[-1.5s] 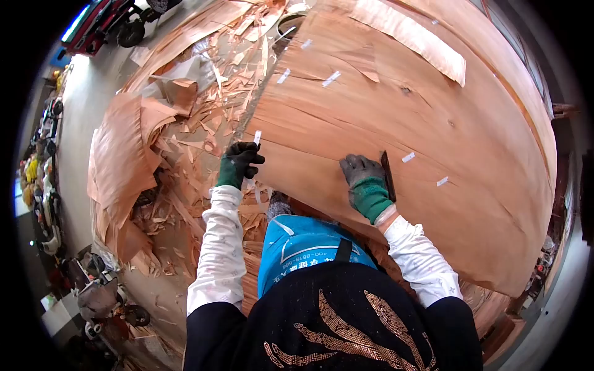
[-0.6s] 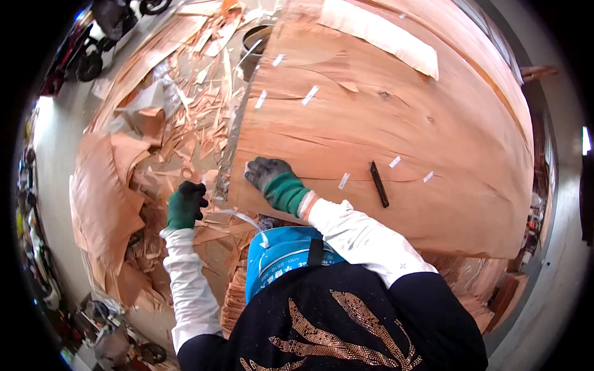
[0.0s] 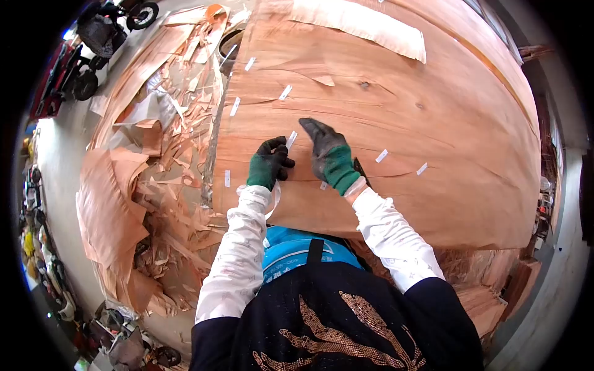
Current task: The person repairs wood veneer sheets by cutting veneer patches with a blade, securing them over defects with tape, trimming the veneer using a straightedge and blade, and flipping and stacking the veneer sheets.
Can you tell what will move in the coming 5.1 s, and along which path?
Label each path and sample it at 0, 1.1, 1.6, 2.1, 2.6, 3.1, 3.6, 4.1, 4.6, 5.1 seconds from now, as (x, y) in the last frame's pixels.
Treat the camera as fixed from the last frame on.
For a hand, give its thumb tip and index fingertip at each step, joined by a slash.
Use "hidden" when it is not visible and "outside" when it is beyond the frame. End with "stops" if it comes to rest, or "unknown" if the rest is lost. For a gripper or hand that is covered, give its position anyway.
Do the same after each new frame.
black utility knife: (360, 171) (360, 171) (360, 171) (362, 175) (378, 177) (380, 104) (336, 87) (395, 97) (395, 114) (432, 104)
long white perforated tape strip: (277, 190) (229, 206) (209, 123) (334, 347) (344, 221) (353, 278) (364, 219) (364, 219) (364, 219) (398, 160)
triangular veneer scrap: (313, 69) (313, 69) (313, 69) (313, 69) (313, 69) (313, 69) (313, 69) (350, 117) (363, 136) (331, 175)
left hand: (286, 146)/(284, 140) (222, 156)/(224, 160) (204, 178)/(225, 148) outside/(451, 361) (419, 342)/(471, 291) (413, 158)/(427, 121) (329, 80)/(330, 58) (368, 98)/(366, 96) (388, 118)/(384, 117) (493, 149)/(496, 141)
right hand: (320, 145)/(306, 120) (241, 155)/(234, 140) (266, 148)/(260, 135) (376, 191)/(379, 178) (385, 189)/(385, 177) (378, 103)/(373, 94) (336, 83)/(336, 81) (392, 96)/(387, 94) (402, 113)/(404, 110) (430, 106)/(431, 112)

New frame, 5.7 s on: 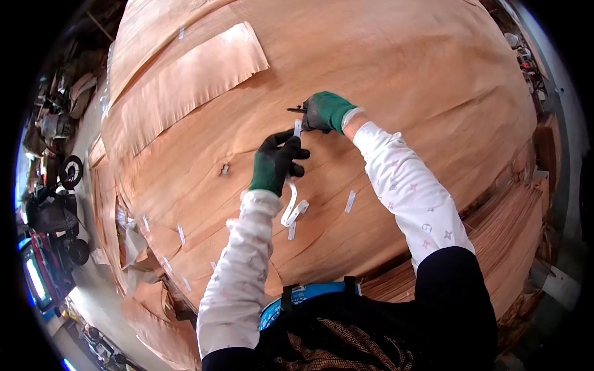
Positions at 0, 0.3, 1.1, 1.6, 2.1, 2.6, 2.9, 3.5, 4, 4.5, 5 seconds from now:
black utility knife: (300, 110) (323, 91) (331, 148) (281, 185) (289, 196) (260, 268) (262, 261) (228, 144) (220, 167) (216, 181) (260, 114)
long white perforated tape strip: (292, 193) (297, 187) (264, 193) (268, 229) (223, 254) (281, 356) (250, 355) (314, 321) stops
triangular veneer scrap: (270, 276) (270, 276) (270, 276) (270, 276) (270, 276) (270, 276) (263, 275) (226, 177) (220, 181) (216, 169) (232, 175)
left hand: (296, 139)/(294, 138) (302, 134)/(297, 132) (223, 178)/(223, 183) (248, 191)/(248, 182) (203, 215)/(202, 216) outside outside (212, 224)/(200, 207) (214, 192)/(198, 173) (215, 193)/(192, 168) (221, 196)/(216, 175)
right hand: (308, 124)/(313, 119) (317, 108)/(320, 106) (312, 144)/(300, 129) (279, 181)/(262, 164) (268, 196)/(255, 183) (262, 266)/(247, 250) (268, 263)/(261, 258) (234, 153)/(235, 143) (222, 174)/(216, 164) (219, 184)/(218, 180) (253, 135)/(245, 139)

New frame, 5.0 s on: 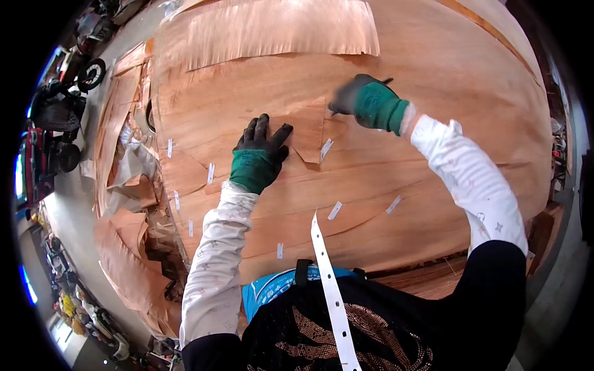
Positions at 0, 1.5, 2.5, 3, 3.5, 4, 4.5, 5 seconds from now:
black utility knife: (362, 93) (307, 132) (309, 146) (314, 137) (336, 128) (339, 153) (340, 149) (318, 193)
long white perforated tape strip: (332, 295) (332, 295) (320, 315) (284, 172) (282, 173) (289, 152) (193, 203) (173, 287)
triangular veneer scrap: (304, 134) (296, 138) (334, 209) stops
small cut veneer patch: hidden (278, 129) (295, 127) (304, 124) stops
left hand: (282, 151)/(288, 127) (215, 140)/(197, 128) (312, 329)/(334, 293) (298, 134)/(296, 126) (301, 131)/(295, 123) (287, 166)/(282, 143) (191, 165)/(196, 169) (171, 303)/(176, 297)
right hand: (346, 108)/(334, 107) (323, 143)/(308, 137) (313, 151)/(309, 131) (321, 146)/(309, 130) (334, 123)/(325, 105) (311, 151)/(297, 140) (312, 150)/(297, 138) (291, 193)/(290, 187)

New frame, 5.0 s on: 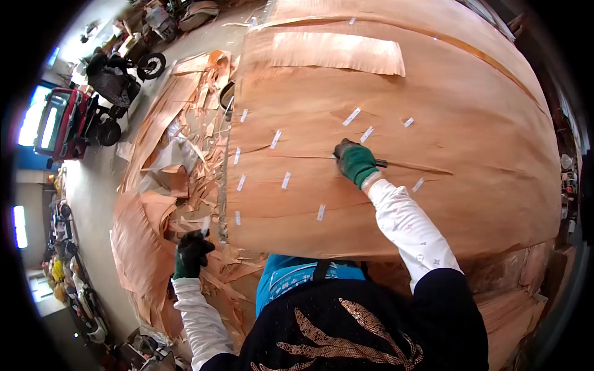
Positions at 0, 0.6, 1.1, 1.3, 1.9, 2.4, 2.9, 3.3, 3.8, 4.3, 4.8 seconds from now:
black utility knife: (362, 160) (364, 285) (245, 260) (245, 264) hidden hidden hidden hidden hidden hidden hidden
long white perforated tape strip: (205, 227) (217, 216) (216, 230) (206, 236) hidden hidden hidden hidden hidden hidden hidden
rectangular pale veneer strip: (339, 51) (339, 51) (339, 51) (339, 51) (339, 51) (339, 51) (318, 46) (320, 52) (298, 22) (299, 7) (303, 8)
large taped veneer sheet: (390, 134) (390, 134) (390, 134) (390, 134) (390, 134) (390, 134) (390, 134) (390, 134) (390, 134) (390, 134) (323, 57)
long bamboo stick: hidden hidden hidden hidden outside outside (405, 292) (381, 237) (286, 26) (244, 6) (211, 11)
left hand: (199, 235)/(205, 235) (205, 212)/(208, 216) (210, 228)/(214, 230) (197, 221)/(200, 213) (205, 200)/(207, 195) (200, 165)/(203, 160) (261, 67)/(282, 47) (271, 67)/(272, 68) outside outside (255, 38)/(263, 29)
right hand: (341, 157)/(341, 154) (359, 280)/(364, 267) (222, 244)/(224, 233) (222, 244)/(224, 236) outside outside (232, 319)/(242, 324) (189, 251)/(198, 253) (179, 139)/(186, 139) (181, 95)/(190, 95) (179, 96)/(186, 95)

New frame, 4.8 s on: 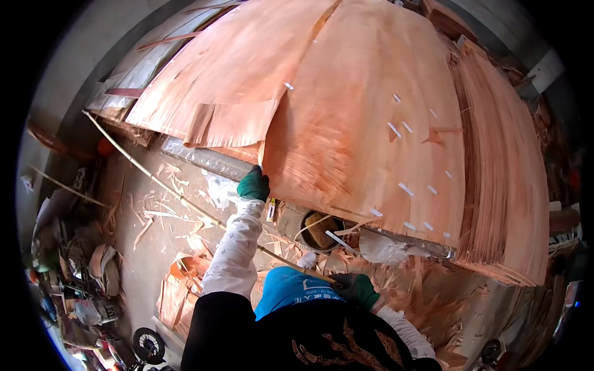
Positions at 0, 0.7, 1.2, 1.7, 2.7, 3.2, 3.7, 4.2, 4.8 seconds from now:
black utility knife: hidden hidden hidden (387, 239) (540, 276) (557, 278) (555, 287) (545, 284) (539, 285)
large taped veneer sheet: (371, 116) (428, 106) (411, 103) (416, 108) (548, 213) (562, 214) (561, 232) (547, 237) (542, 233)
long bamboo stick: (200, 211) (264, 116) (428, 249) hidden hidden hidden hidden hidden hidden
left hand: (271, 178)/(256, 167) (343, 106)/(342, 105) (258, 157)/(260, 153) (276, 198)/(274, 193) (498, 259)/(501, 248) (524, 253)/(527, 245) (541, 260)/(539, 255) (512, 267)/(507, 269) (504, 263)/(500, 258)
right hand: (333, 285)/(331, 277) (357, 273)/(359, 266) (421, 303)/(424, 298) (379, 235)/(378, 231) (546, 263)/(544, 259) (562, 273)/(560, 276) (557, 280)/(556, 278) (546, 279)/(546, 281) (539, 281)/(539, 280)

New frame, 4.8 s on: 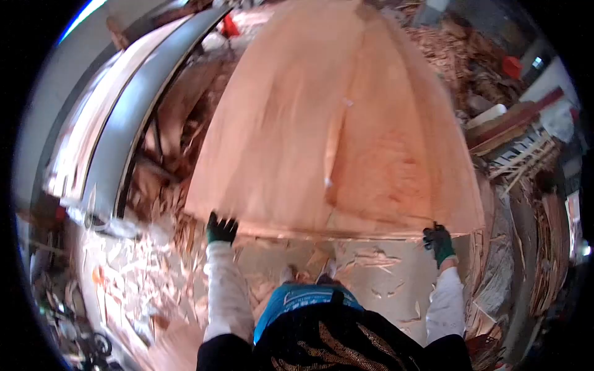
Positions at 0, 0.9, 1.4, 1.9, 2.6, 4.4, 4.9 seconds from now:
large taped veneer sheet: (329, 125) (357, 106) (349, 101) (327, 119) (325, 152) hidden hidden
left hand: (211, 215)/(215, 209) (223, 206)/(219, 206) (233, 214)/(224, 214) (232, 215)/(227, 216) (227, 217)/(216, 213) unknown
right hand: (427, 228)/(427, 227) (433, 228)/(436, 215) (428, 220)/(432, 210) (425, 226)/(431, 212) (417, 225)/(420, 218) unknown

